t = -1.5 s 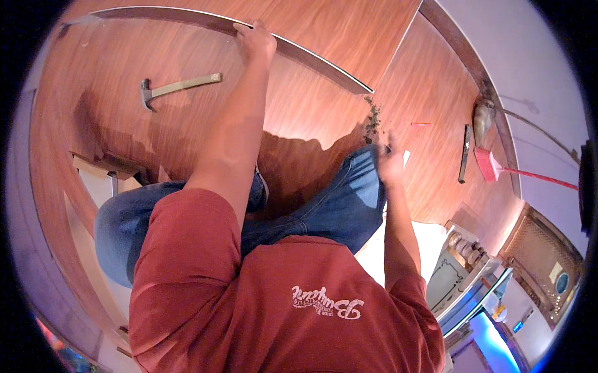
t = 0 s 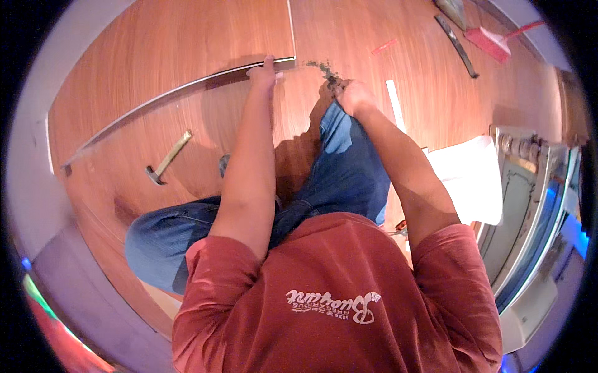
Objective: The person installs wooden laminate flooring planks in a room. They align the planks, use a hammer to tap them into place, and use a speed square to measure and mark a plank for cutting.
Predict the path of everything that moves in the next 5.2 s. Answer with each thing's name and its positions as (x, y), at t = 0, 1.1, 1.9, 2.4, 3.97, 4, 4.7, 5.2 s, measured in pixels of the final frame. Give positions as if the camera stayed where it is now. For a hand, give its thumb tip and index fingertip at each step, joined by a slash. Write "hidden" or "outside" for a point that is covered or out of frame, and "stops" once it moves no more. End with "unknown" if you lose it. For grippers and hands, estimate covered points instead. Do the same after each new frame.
left hand: (274, 56)/(270, 68) (305, 57)/(292, 63) (311, 57)/(281, 70) (306, 55)/(287, 69) (285, 67)/(299, 76) (286, 67)/(299, 76) (291, 68)/(305, 79) (284, 65)/(301, 77)
right hand: (341, 89)/(345, 89) (346, 89)/(350, 89) (344, 89)/(349, 86) (341, 89)/(345, 88) outside outside outside outside

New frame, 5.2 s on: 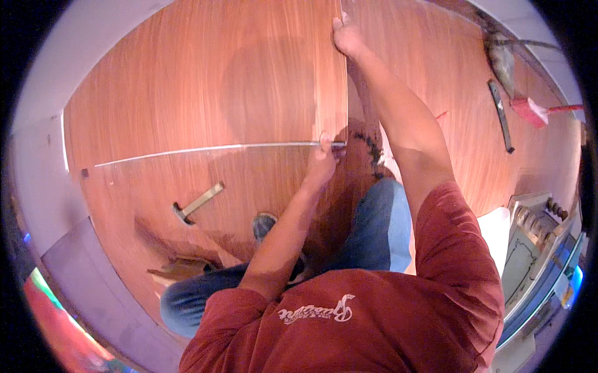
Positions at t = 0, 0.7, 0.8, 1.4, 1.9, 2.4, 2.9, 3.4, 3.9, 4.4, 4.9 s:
long narrow wood-grain laminate strip: (209, 149) (213, 150) (215, 150) (214, 150) (219, 155) (220, 154) (231, 153) (230, 153) (220, 147) (221, 149) (230, 150)
left hand: (326, 132)/(341, 143) (323, 122)/(339, 133) (322, 121)/(337, 131) (312, 120)/(316, 132) (323, 138)/(320, 99) (325, 139)/(325, 98) stops
right hand: (337, 18)/(342, 14) (347, 138)/(341, 124) (346, 139)/(343, 125) (335, 134)/(336, 129) (337, 136)/(337, 130) (332, 137)/(341, 123) (342, 126)/(340, 116) (345, 122)/(337, 120) (349, 116)/(343, 110) (354, 117)/(346, 113) (343, 134)/(343, 129)

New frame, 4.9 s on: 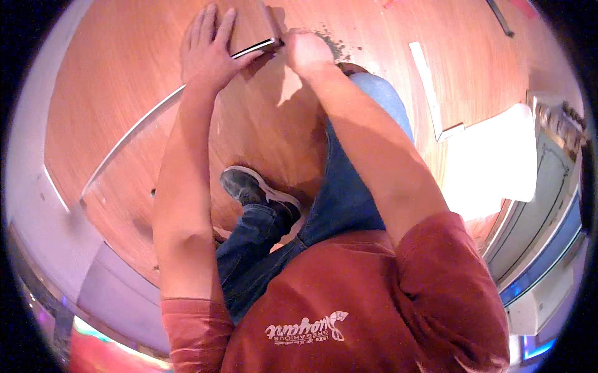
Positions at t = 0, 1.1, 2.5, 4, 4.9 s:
long narrow wood-grain laminate strip: (157, 114) (155, 112) (138, 122) stops
left hand: (259, 50)/(235, 9) (253, 51)/(233, 10) (259, 57)/(235, 15) (271, 52)/(276, 26) (270, 50)/(280, 29)
right hand: (286, 46)/(287, 41) (288, 50)/(280, 47) (271, 50)/(268, 10) outside outside

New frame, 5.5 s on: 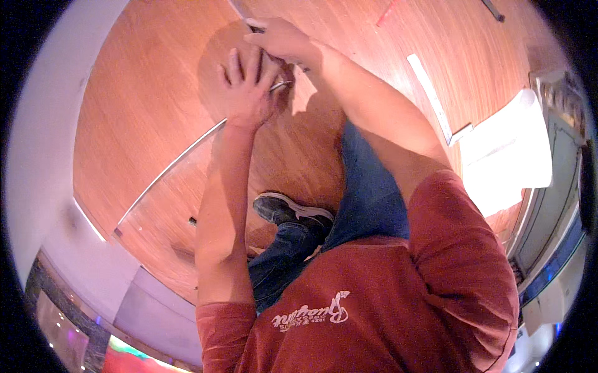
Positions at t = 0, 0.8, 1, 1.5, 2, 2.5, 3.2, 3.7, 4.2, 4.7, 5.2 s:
long narrow wood-grain laminate strip: (185, 156) (201, 141) (193, 147) (180, 159) (181, 158) (180, 155) (167, 143) (172, 164) (201, 142) (189, 167) (190, 174)
left hand: (278, 87)/(274, 62) (274, 91)/(272, 67) (278, 90)/(274, 66) (285, 84)/(286, 57) (289, 81)/(291, 52) (286, 69)/(288, 42) (257, 122)/(240, 109) (259, 129)/(252, 125) (260, 108)/(271, 105) (257, 119)/(251, 118) (248, 122)/(243, 118)
right hand: (246, 38)/(248, 25) (290, 69)/(285, 68) (290, 71)/(285, 70) (291, 68)/(289, 67) (289, 80)/(285, 63) (285, 67)/(280, 47) (281, 38)/(277, 13) (326, 39)/(327, 13) (377, 76)/(379, 52) (353, 103)/(351, 86) (342, 107)/(346, 97)

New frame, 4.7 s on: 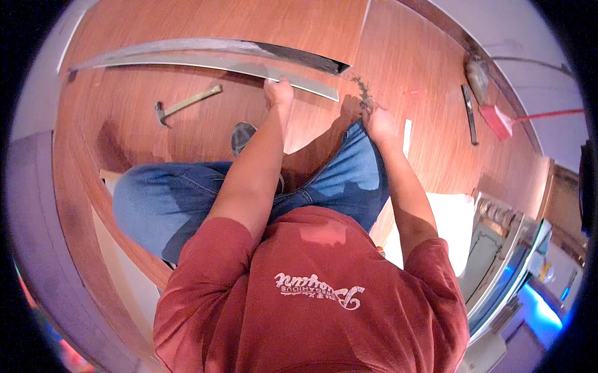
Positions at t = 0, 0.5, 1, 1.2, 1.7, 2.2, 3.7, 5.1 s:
long narrow wood-grain laminate strip: (206, 63) (209, 64) (213, 61) (213, 61) (223, 49) (228, 42) (227, 44) (231, 51)
left hand: (286, 79)/(278, 77) (282, 74)/(278, 70) (277, 75)/(269, 75) (273, 70)/(270, 77) (279, 63)/(264, 62) (267, 55)/(261, 48) (268, 53)/(261, 47) (203, 42)/(191, 47)
right hand: (364, 110)/(368, 102) (352, 110)/(356, 109) (330, 100)/(333, 94) (324, 99)/(330, 98) (333, 80)/(331, 81) (336, 76)/(332, 74) (331, 61)/(334, 70) (332, 66)/(334, 71)

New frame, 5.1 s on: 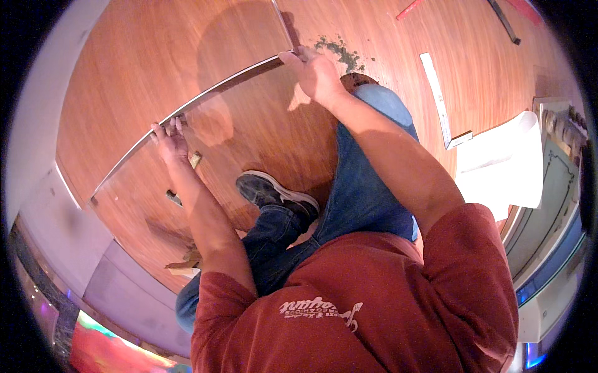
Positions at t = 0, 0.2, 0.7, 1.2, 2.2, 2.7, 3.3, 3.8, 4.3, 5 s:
long narrow wood-grain laminate strip: (179, 115) (182, 111) (185, 114) (183, 119) (173, 120) (168, 125) (170, 121) stops
left hand: (153, 124)/(152, 127) (152, 126)/(151, 126) (151, 128)/(158, 120) (150, 132)/(157, 124) (263, 59)/(257, 24) (273, 60)/(253, 27) (264, 74)/(253, 36) (270, 58)/(256, 20) (266, 58)/(249, 21) (276, 52)/(264, 20)
right hand: (284, 55)/(295, 50) (281, 57)/(292, 61) (268, 61)/(283, 56) (266, 66)/(289, 63) (271, 55)/(293, 55) (483, 112)/(493, 106) (481, 122)/(489, 115) (481, 118)/(490, 110) (479, 115)/(488, 107) (308, 35)/(308, 33)

